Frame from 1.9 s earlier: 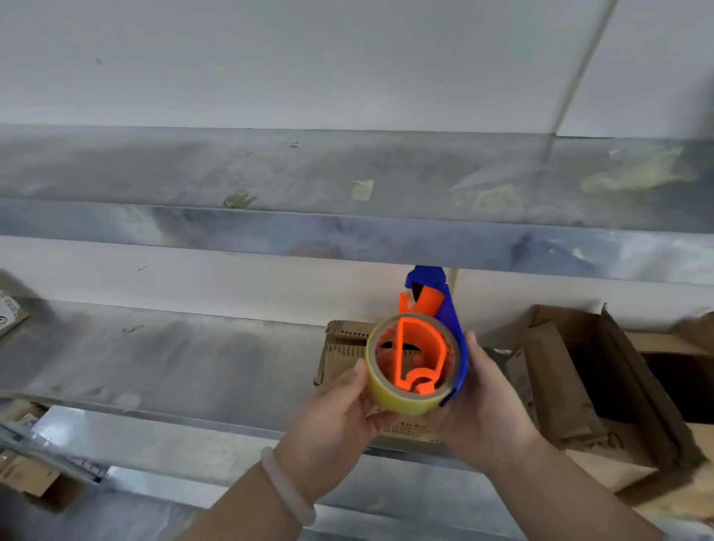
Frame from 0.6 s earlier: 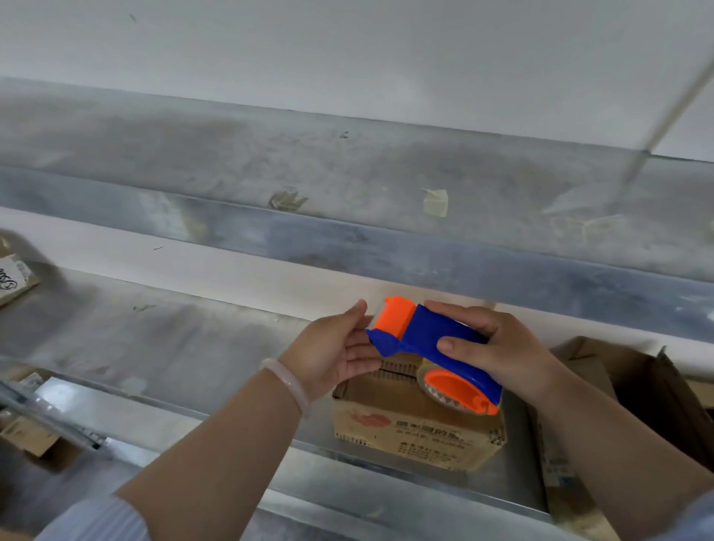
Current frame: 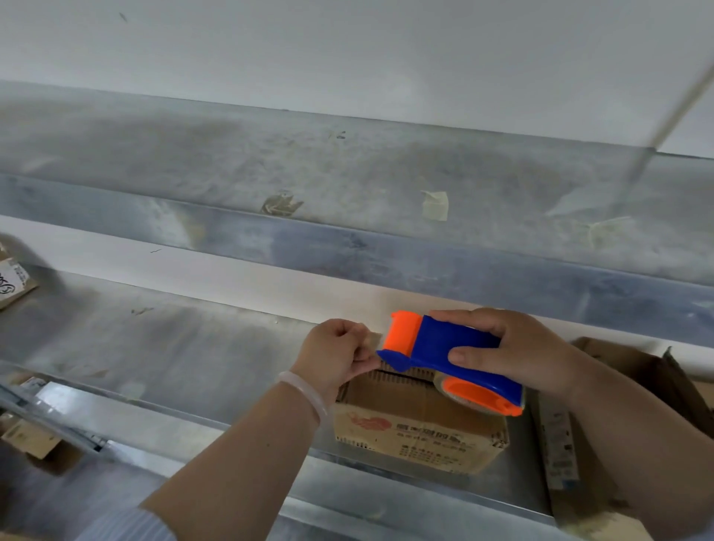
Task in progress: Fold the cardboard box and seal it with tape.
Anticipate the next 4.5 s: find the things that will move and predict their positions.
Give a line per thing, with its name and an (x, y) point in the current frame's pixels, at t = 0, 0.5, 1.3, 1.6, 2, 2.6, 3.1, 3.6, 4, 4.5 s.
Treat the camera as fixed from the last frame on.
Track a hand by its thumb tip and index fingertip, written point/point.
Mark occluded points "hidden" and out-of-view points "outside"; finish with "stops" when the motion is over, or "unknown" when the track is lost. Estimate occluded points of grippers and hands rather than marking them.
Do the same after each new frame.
blue and orange tape dispenser: (452, 359) (452, 365) (428, 370) (427, 367) (450, 370) (471, 375) (495, 376) (520, 387) (485, 385) (484, 382)
small printed cardboard box: (417, 415) (417, 415) (417, 415) (414, 409) (422, 407) (436, 414) (439, 411) (414, 397) (390, 398) (385, 395)
left hand: (360, 327)/(367, 337) (336, 330)/(343, 334) (341, 355)/(343, 379) (356, 335)/(357, 323) (354, 340)/(361, 328) (362, 341)/(367, 329) (364, 341)/(369, 327) (330, 339)/(337, 325) (356, 351)/(338, 301) (386, 391)/(382, 336)
right hand: (451, 354)/(434, 308) (441, 362)/(426, 319) (409, 372)/(394, 329) (404, 368)/(391, 329) (434, 372)/(416, 325) (453, 375)/(438, 330) (475, 375)/(453, 327) (504, 390)/(479, 341) (469, 391)/(453, 344) (474, 387)/(453, 338)

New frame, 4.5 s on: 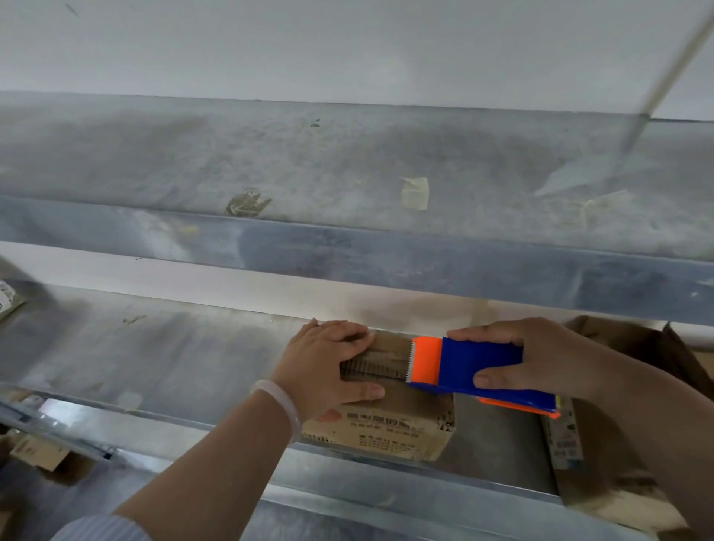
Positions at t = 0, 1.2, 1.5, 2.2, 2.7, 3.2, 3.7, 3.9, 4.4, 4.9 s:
blue and orange tape dispenser: (482, 371) (478, 374) (477, 377) (504, 372) (536, 388) (495, 396) (469, 402) (477, 405) (472, 403) (468, 402)
small printed cardboard box: (377, 396) (373, 394) (364, 393) (365, 391) (367, 389) (344, 387) (323, 389) stops
left hand: (383, 386)/(377, 329) (335, 333)/(329, 301) (325, 332)/(301, 301) (315, 331)/(314, 321) (310, 330)/(316, 325) (298, 327)/(292, 313) (385, 384)/(402, 345) (382, 385)/(401, 348) (390, 365)/(390, 324) (280, 328)/(261, 317)
right hand: (472, 377)/(448, 328) (470, 380)/(444, 329) (469, 382)/(445, 331) (506, 379)/(477, 329) (528, 393)/(500, 345) (484, 395)/(472, 351) (462, 406)/(451, 360) (475, 408)/(459, 358) (466, 406)/(455, 359) (462, 405)/(450, 356)

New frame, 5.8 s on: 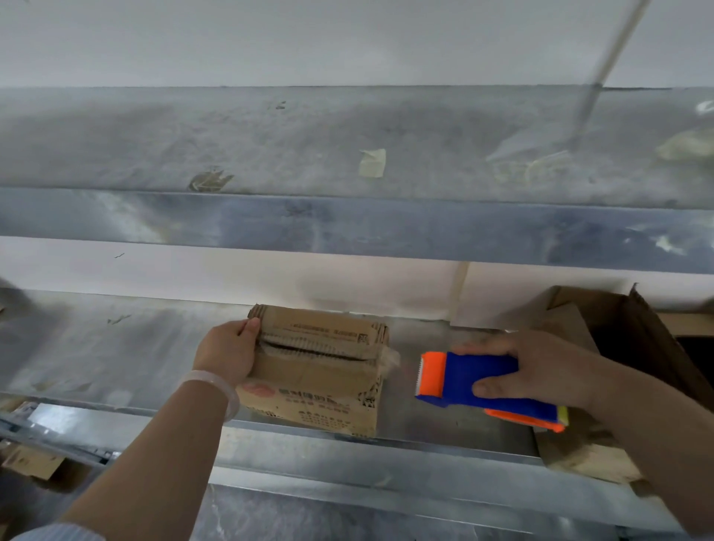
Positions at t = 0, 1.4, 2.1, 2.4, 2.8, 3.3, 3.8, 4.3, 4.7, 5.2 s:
blue and orange tape dispenser: (489, 387) (447, 377) (424, 377) stops
small printed cardboard box: (315, 368) (308, 365) (302, 366) (304, 364) (292, 360) (291, 358) (293, 357) (292, 359) (301, 361) (283, 355)
left hand: (251, 316)/(258, 327) (248, 314)/(265, 333) (247, 320)/(274, 334) (245, 318)/(277, 331) (279, 367)/(298, 343) (274, 369)/(291, 343) (270, 369)/(283, 338) (283, 322)/(247, 275) (268, 316)/(265, 293) (246, 319)/(248, 318)
right hand: (467, 383)/(450, 342) (406, 428)/(435, 402) (382, 346)/(378, 359) (390, 348)/(379, 350) (310, 372)/(327, 352) (311, 373)/(332, 352) (319, 379)/(351, 347) (329, 334)/(384, 312) (365, 336)/(392, 308) (359, 332)/(397, 311)

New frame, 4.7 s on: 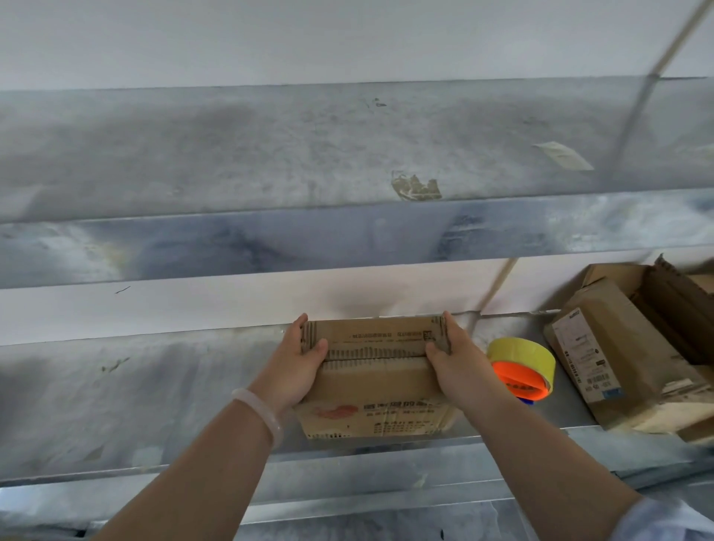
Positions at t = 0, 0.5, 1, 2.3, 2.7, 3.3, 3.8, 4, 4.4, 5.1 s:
blue and orange tape dispenser: (515, 369) (515, 369) (515, 369) (544, 366) (556, 358) (572, 376) (581, 410) (579, 418) (554, 415) (579, 391)
small printed cardboard box: (376, 375) (364, 372) (375, 372) (408, 369) (408, 369) (424, 370) (511, 391) stops
left hand: (327, 333)/(308, 309) (304, 340)/(305, 338) (383, 417)/(340, 385) (543, 388)/(545, 391) (567, 419)/(543, 402) (421, 426)/(403, 394) (463, 368)/(482, 376) (460, 391)/(474, 394) (444, 400)/(455, 402) (316, 413)/(328, 419)
right hand: (430, 339)/(446, 306) (432, 334)/(458, 308) (412, 360)/(420, 337) (586, 358)/(551, 353) (595, 327)/(542, 332) (618, 361)/(550, 320) (645, 411)/(539, 350) (644, 419)/(535, 357) (566, 404)/(527, 361) (588, 386)/(551, 355)

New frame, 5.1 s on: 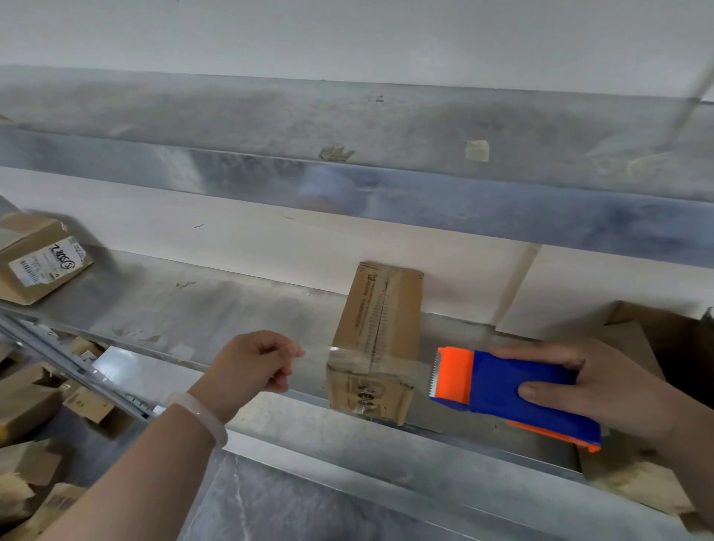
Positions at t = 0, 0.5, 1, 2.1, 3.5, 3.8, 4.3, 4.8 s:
blue and orange tape dispenser: (513, 395) (485, 391) (483, 392) (500, 428) (487, 376) stops
small printed cardboard box: (376, 340) (376, 340) (376, 340) (385, 323) (382, 324) (375, 319) (367, 329) (364, 328)
left hand: (291, 348)/(299, 355) (327, 360)/(334, 353) (320, 332)/(327, 316) (403, 383)/(417, 368) (414, 382)/(417, 362) (407, 385)/(401, 371) (361, 378)/(371, 367) (342, 366)/(358, 349)
right hand: (521, 392)/(494, 354) (488, 389)/(470, 349) (485, 388)/(465, 350) (483, 400)/(465, 362) (417, 356)/(407, 345) (422, 360)/(424, 336) (392, 379)/(391, 361) (397, 383)/(392, 360)

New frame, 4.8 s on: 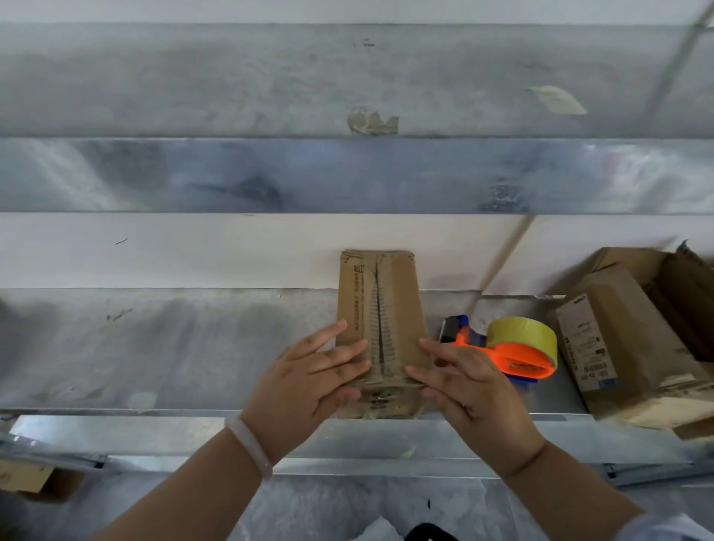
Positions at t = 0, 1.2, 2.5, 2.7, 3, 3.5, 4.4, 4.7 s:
blue and orange tape dispenser: (502, 349) (502, 349) (502, 349) (502, 349) (502, 353) (497, 368) (595, 376) (581, 403)
small printed cardboard box: (379, 332) (360, 376) (365, 340) (379, 336) (379, 329) stops
left hand: (359, 379)/(367, 353) (291, 314)/(259, 289) (364, 391)/(326, 339) (382, 385)/(332, 329) (525, 391)/(546, 361) (501, 368)/(509, 375) (470, 324)/(494, 333) (486, 348)/(497, 366)
right hand: (424, 382)/(411, 358) (422, 372)/(404, 353) (396, 375)/(407, 331) (498, 340)/(505, 298) (524, 369)/(532, 327) (516, 415)/(519, 364) (665, 391)/(581, 315) (603, 418)/(583, 356)

